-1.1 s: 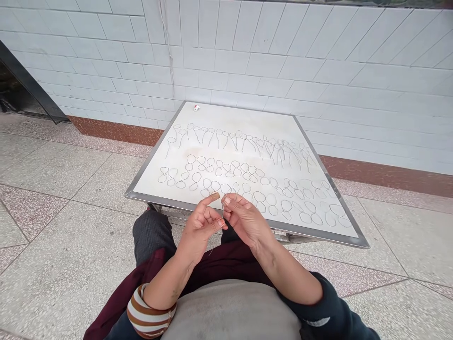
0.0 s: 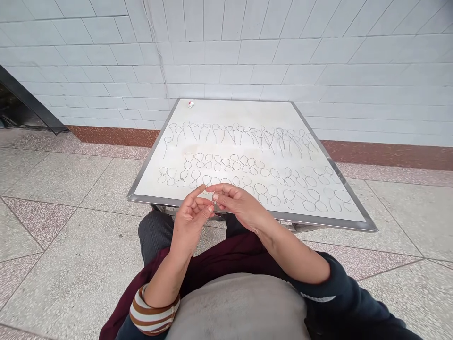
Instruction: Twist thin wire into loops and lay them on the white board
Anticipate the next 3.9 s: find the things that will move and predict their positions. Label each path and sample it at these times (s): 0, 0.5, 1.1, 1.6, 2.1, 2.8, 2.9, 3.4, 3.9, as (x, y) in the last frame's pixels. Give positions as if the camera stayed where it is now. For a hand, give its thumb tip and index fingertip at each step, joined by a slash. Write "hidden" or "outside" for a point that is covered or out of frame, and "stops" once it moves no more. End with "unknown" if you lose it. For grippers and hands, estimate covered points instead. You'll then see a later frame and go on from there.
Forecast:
thin wire twisted into a loop with a stem: (214, 200) (210, 201) (205, 203) (203, 209) (203, 210) stops
left hand: (213, 206)/(206, 187) (209, 206)/(200, 184) (197, 201)/(191, 187) (197, 203)/(191, 187) (197, 204)/(191, 188) (199, 206)/(192, 191) (198, 205)/(191, 191) (198, 209)/(192, 193) (192, 205)/(184, 188)
right hand: (213, 196)/(206, 191) (207, 191)/(199, 191) (210, 195)/(208, 202) (206, 210)/(208, 219) (209, 215)/(207, 220) (211, 212)/(205, 213) (212, 212)/(207, 214) stops

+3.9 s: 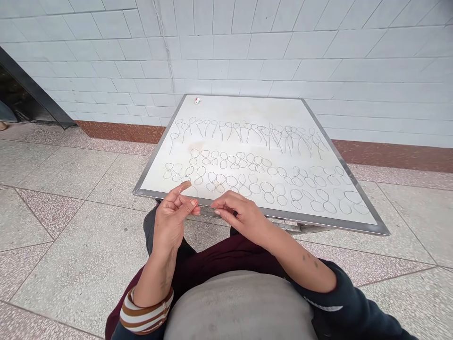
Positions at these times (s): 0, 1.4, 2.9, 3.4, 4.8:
left hand: (198, 200)/(190, 183) (208, 199)/(203, 188) (211, 200)/(209, 192) stops

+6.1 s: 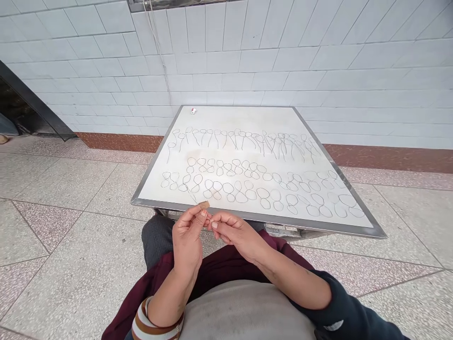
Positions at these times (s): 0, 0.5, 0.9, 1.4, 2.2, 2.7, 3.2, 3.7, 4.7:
thin wire twisted into a loop with a stem: (210, 221) (205, 218) (201, 218) (196, 203) (181, 151) stops
thin figure-eight wire: (174, 181) (174, 181) (174, 181) (174, 181) (174, 181) (174, 181) (174, 181) (173, 184) (172, 213)
left hand: (205, 212)/(204, 206) (200, 208)/(200, 203) (195, 205)/(194, 202) (190, 186)/(192, 182) (200, 205)/(205, 203) (199, 205)/(205, 203) (201, 204)/(207, 202) (199, 207)/(203, 206) (164, 210)/(155, 202)
right hand: (211, 222)/(211, 231) (209, 224)/(209, 231) (207, 223)/(207, 230) (202, 207)/(202, 212) (182, 162)/(185, 161) (180, 167)/(180, 169) (183, 176)/(182, 178) (179, 178)/(182, 179) (182, 206)/(185, 204)

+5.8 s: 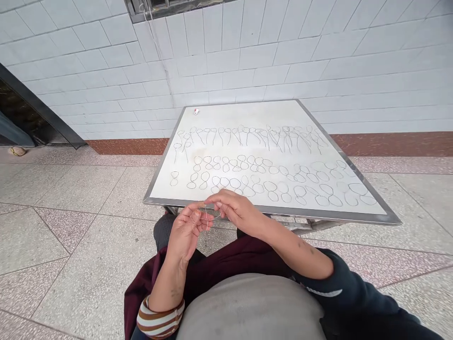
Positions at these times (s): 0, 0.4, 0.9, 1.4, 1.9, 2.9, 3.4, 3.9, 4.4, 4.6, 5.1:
thin figure-eight wire: (207, 213) (219, 221) (207, 210) (207, 213) (207, 213) (202, 218) (204, 217) (205, 217) (203, 217) (204, 218) (209, 218)
left hand: (201, 211)/(205, 206) (215, 223)/(213, 212) (204, 210)/(196, 199) (203, 213)/(197, 201) (205, 213)/(199, 201) (187, 209)/(173, 195) (188, 208)/(172, 196) (192, 209)/(180, 195) (193, 208)/(182, 195) (196, 210)/(186, 197) (206, 212)/(196, 198)
right hand: (220, 203)/(205, 205) (218, 209)/(201, 213) (213, 217)/(214, 210) (217, 216)/(209, 219) (217, 220)/(206, 221) (215, 221)/(219, 221) (220, 223)/(224, 226) (223, 227)/(214, 228) (223, 229)/(210, 227) (228, 229)/(211, 227) (208, 230)/(212, 222)

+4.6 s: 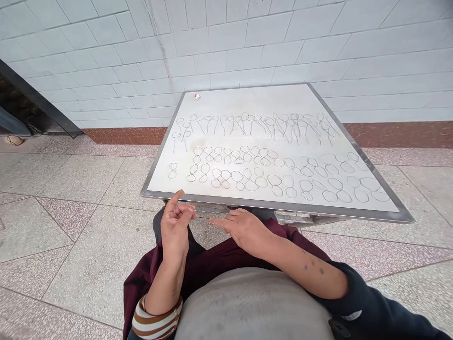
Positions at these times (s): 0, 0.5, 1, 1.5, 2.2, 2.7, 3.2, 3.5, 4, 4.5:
thin figure-eight wire: (202, 215) (207, 216) (211, 219) (215, 223) (216, 225) (217, 225) (216, 228) (213, 228) (221, 204) (220, 199)
left hand: (194, 206)/(184, 193) (204, 209)/(194, 194) (210, 214)/(202, 197) (212, 219)/(205, 200) (215, 221)/(211, 204) (218, 222)/(213, 205) (217, 223)/(213, 206) (213, 225)/(211, 207) (219, 206)/(214, 187) (217, 193)/(222, 189)
right hand: (227, 226)/(210, 223) (206, 227)/(211, 218) (217, 222)/(210, 224) (222, 225)/(217, 226) (225, 226)/(217, 230) (221, 226)/(217, 228) (225, 229)/(216, 228) (224, 230)/(214, 230) (228, 208)/(220, 207) (223, 206)/(218, 209)

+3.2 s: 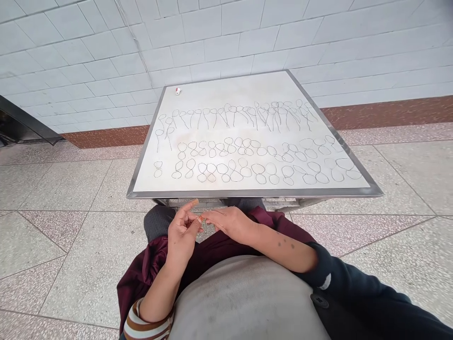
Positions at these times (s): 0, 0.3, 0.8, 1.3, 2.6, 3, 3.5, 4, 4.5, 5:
thin figure-eight wire: (202, 222) (200, 223) (203, 198) (202, 194) (194, 200) (197, 212) (205, 196) (205, 195) (204, 200) (207, 203)
left hand: (202, 218)/(198, 202) (199, 219)/(196, 203) (200, 201)/(196, 182) (199, 188)/(204, 184) (178, 183)/(183, 178) (184, 186)/(189, 182) (207, 198)/(216, 198) (208, 205)/(210, 195) (207, 206)/(208, 198) (210, 207)/(218, 205)
right hand: (211, 222)/(202, 223) (211, 223)/(200, 224) (211, 202)/(203, 201) (206, 201)/(202, 203) (204, 205)/(200, 208) (207, 213)/(205, 216) (205, 189)/(201, 193) (208, 192)/(206, 186) (207, 197)/(202, 183) (208, 197)/(205, 194)

